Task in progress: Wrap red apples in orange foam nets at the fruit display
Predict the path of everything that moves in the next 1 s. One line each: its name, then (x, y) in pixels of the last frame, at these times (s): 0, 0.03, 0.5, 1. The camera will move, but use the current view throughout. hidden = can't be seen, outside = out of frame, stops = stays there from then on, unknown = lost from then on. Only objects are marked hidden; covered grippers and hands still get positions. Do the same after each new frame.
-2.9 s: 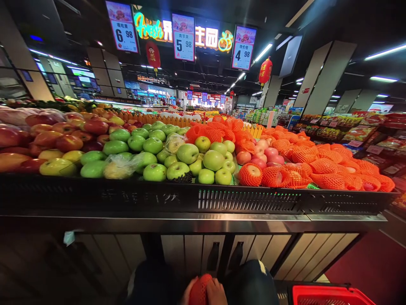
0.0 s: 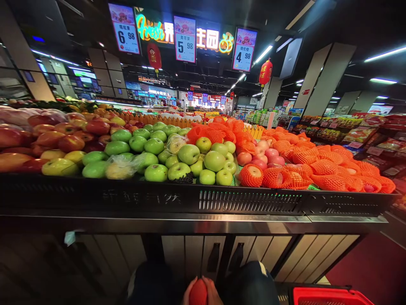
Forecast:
red apple in orange foam net: (199, 292) (200, 291) (220, 268) (275, 157)

